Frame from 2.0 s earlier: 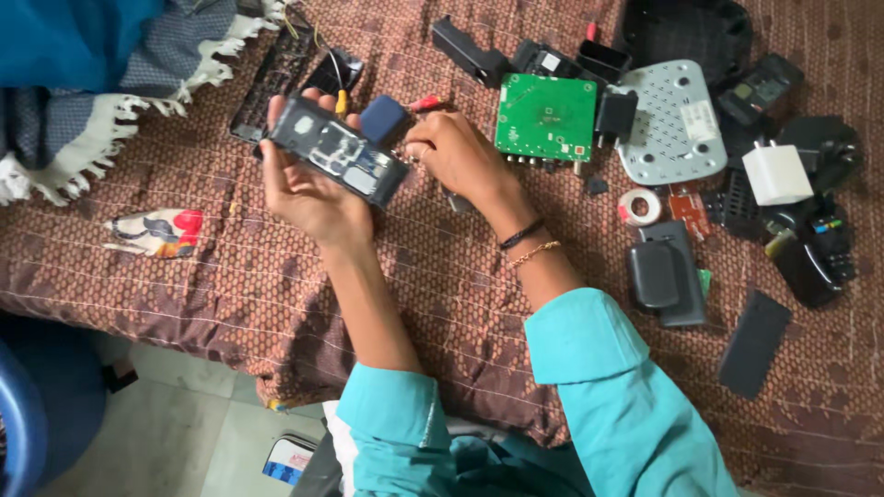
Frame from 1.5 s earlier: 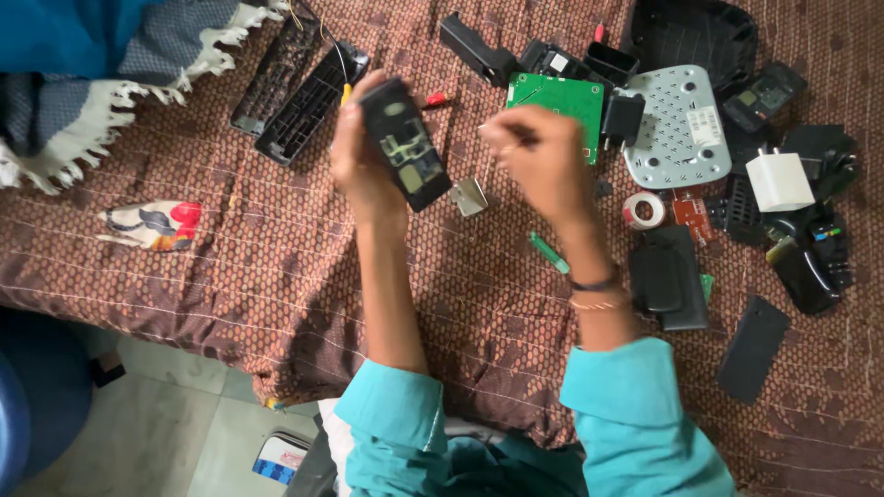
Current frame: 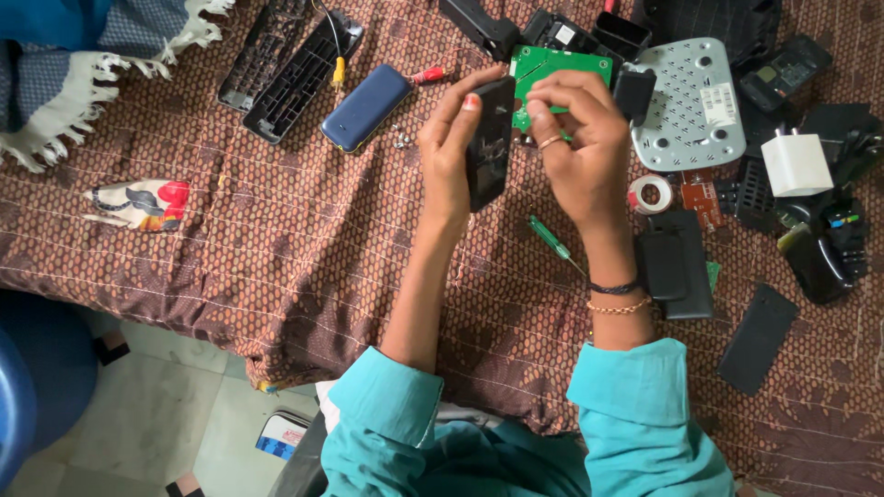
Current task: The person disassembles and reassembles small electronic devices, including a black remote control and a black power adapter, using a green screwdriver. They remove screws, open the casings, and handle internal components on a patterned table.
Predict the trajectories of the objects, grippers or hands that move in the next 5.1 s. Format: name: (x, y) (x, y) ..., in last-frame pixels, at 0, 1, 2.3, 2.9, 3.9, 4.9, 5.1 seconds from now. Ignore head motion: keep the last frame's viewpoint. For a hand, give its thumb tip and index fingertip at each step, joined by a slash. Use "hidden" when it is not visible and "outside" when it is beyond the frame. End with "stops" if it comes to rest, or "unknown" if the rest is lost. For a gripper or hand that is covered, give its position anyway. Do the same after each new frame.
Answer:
black phone with exposed back: (489, 144) (495, 161) stops
left hand: (475, 98)/(498, 74) (493, 122)/(501, 94) (500, 128)/(504, 98) (482, 118)/(493, 91) (491, 122)/(498, 93) (463, 112)/(485, 88) (464, 112)/(490, 91)
right hand: (533, 107)/(531, 98) (522, 145)/(533, 123) (525, 138)/(519, 126) (514, 136)/(522, 123) (514, 137)/(523, 122) (528, 135)/(536, 111) (530, 132)/(536, 113)

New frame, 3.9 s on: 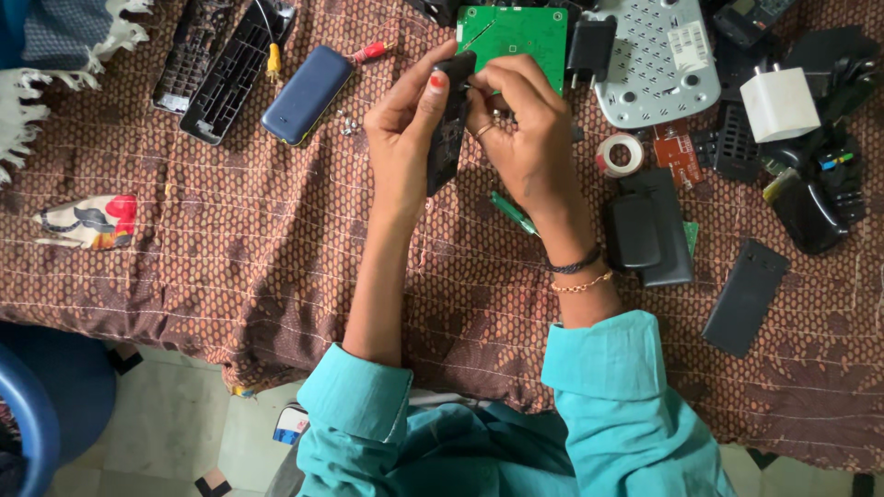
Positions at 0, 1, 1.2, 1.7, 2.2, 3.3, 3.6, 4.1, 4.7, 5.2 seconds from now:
left hand: (441, 81)/(447, 45) (408, 72)/(434, 40) (409, 72)/(439, 43) (425, 77)/(450, 49) (431, 79)/(451, 49) (433, 83)/(445, 47) (439, 86)/(450, 49) (439, 85)/(450, 48) (437, 84)/(448, 49) (451, 90)/(457, 53)
right hand: (469, 96)/(476, 77) (484, 91)/(489, 62) (485, 88)/(489, 65) (468, 101)/(475, 80) (472, 99)/(476, 80) (465, 101)/(472, 78) (469, 97)/(480, 82) (468, 99)/(479, 84) (468, 101)/(478, 79) (473, 98)/(483, 86)

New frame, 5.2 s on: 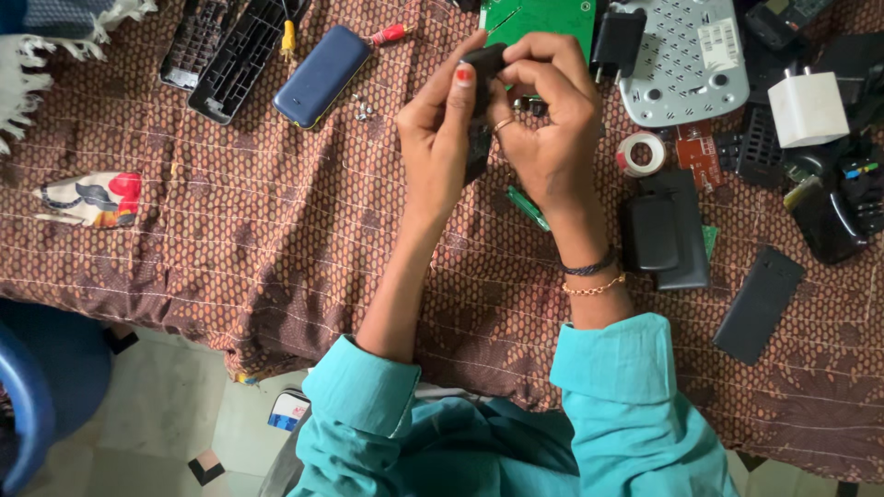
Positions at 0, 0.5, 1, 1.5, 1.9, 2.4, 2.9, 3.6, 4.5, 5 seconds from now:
black phone with exposed back: (479, 113) (315, 98) (504, 135) (523, 136) (497, 93) (502, 77) (501, 84) (505, 89) (527, 120) (545, 124)
black phone back cover: (760, 304) (760, 304) (760, 304) (770, 295) (778, 289) (535, 67) (534, 72) (527, 83) (536, 118) (547, 133)
left hand: (469, 74)/(476, 35) (226, 69)/(271, 28) (503, 90)/(520, 76) (520, 139)/(533, 65) (477, 65)/outside (502, 64)/outside (499, 67)/(510, 5) (488, 71)/(498, 11) (528, 108)/(538, 78) (535, 125)/(541, 94)
right hand: (492, 83)/(504, 71) (430, 130)/(441, 118) (626, 169)/(641, 154) (665, 284)/(763, 236) (744, 297)/(813, 280) (514, 107)/(560, 30) (518, 127)/(559, 56) (514, 132)/(553, 64) (572, 99)/(588, 72) (574, 131)/(577, 95)

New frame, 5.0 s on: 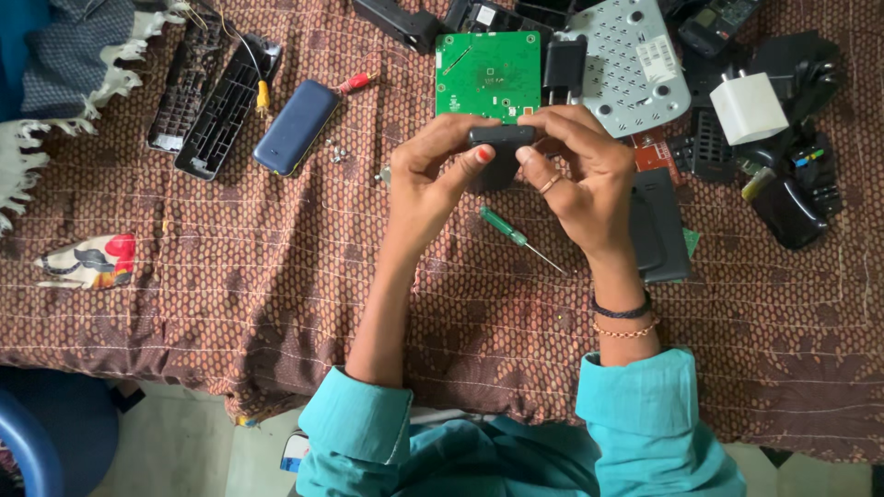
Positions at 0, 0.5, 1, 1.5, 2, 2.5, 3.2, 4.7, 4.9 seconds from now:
black phone with exposed back: (500, 152) (502, 147) (502, 164) (502, 165) (489, 149) (486, 163) (497, 140) (409, 61) (274, 77)
black phone back cover: (500, 159) (500, 158) (501, 169) (501, 169) (489, 154) (487, 164) (500, 141) (408, 62) (273, 78)
left hand: (491, 153)/(493, 126) (490, 147)/(492, 119) (485, 180)/(493, 144) (480, 180)/(493, 145) (472, 158)/(450, 93) (493, 176)/(486, 143) (488, 162)/(487, 124) (385, 107)/(371, 90) (279, 100)/(272, 100)
right hand: (526, 155)/(523, 123) (528, 153)/(528, 121) (534, 168)/(527, 136) (517, 175)/(512, 147) (523, 170)/(517, 143) (507, 184)/(505, 148) (537, 157)/(537, 112) (566, 109)/(596, 73) (595, 104)/(609, 87)

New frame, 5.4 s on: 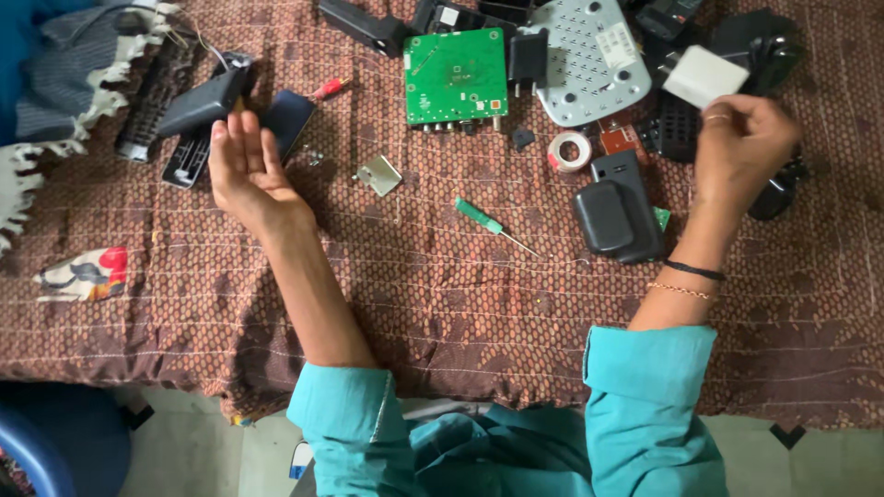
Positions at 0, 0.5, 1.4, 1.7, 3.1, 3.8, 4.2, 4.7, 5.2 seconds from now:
black phone with exposed back: (202, 104) (213, 122) stops
black phone back cover: (202, 104) (214, 121) stops
dark grey phone back cover: (631, 204) (623, 207) (619, 154) (633, 134) hidden (616, 167) (619, 144) (650, 100) (483, 166)
white charger: (706, 79) (681, 70) (681, 70) (681, 70) (600, 0) (603, 21) stops
black phone with exposed back: (668, 15) (668, 15) (668, 15) (668, 15) hidden hidden (525, 97) (467, 148) (446, 143)
left hand: (218, 142)/(220, 125) (417, 130)/(421, 125) (545, 215)/(563, 202) (544, 169)/(564, 157) (667, 29)/(677, 10) (669, 51)/(692, 7) (534, 123)/(527, 30) (474, 126)/(469, 98) (411, 103)/(442, 98)
right hand: (715, 112)/(712, 104) (580, 183)/(594, 159) (581, 160)/(657, 102) (576, 149)/(641, 96) (580, 148)/(613, 99) (601, 147)/(633, 98) (633, 138)/(659, 104) (696, 100)/(699, 88) (497, 162)/(496, 141)

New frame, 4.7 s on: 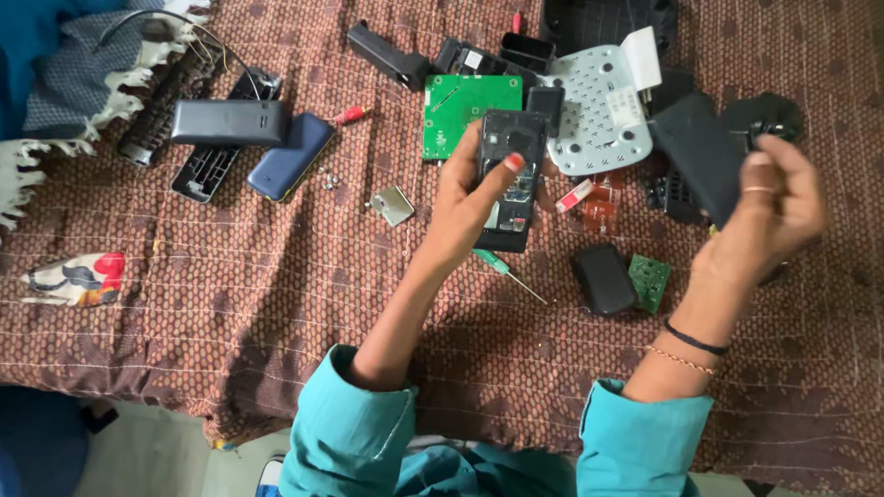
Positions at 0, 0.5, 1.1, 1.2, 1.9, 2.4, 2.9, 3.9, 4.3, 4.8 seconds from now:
green screwdriver: (500, 266) (500, 266) (500, 266) (500, 266) (500, 266) (500, 266) (500, 266) (624, 206) (518, 203) (517, 202)
dark grey phone back cover: (702, 155) (536, 211) (542, 223) (542, 223) (542, 223) (542, 223) (542, 223) (542, 223) hidden hidden
black phone with exposed back: (507, 181) (485, 173) (494, 181) (493, 179) (526, 207) (520, 206) (510, 196) (475, 172) stops
left hand: (519, 161)/(515, 131) (457, 130)/(485, 127) (496, 146)/(503, 114) (499, 140)/(507, 131) (513, 158)/(542, 172) (527, 180)/(538, 168) (520, 157)/(533, 167) (432, 128)/(491, 105) (429, 127)/(512, 124) (430, 129)/(505, 130)
right hand: (740, 156)/(744, 145) (534, 197)/(537, 177) (545, 176)/(548, 169) (543, 179)/(546, 173) (564, 164)/(570, 150) (565, 175)/(564, 174) (552, 185)/(552, 185) (609, 207)/(612, 198) (518, 205)/(519, 177) (520, 211)/(514, 178)

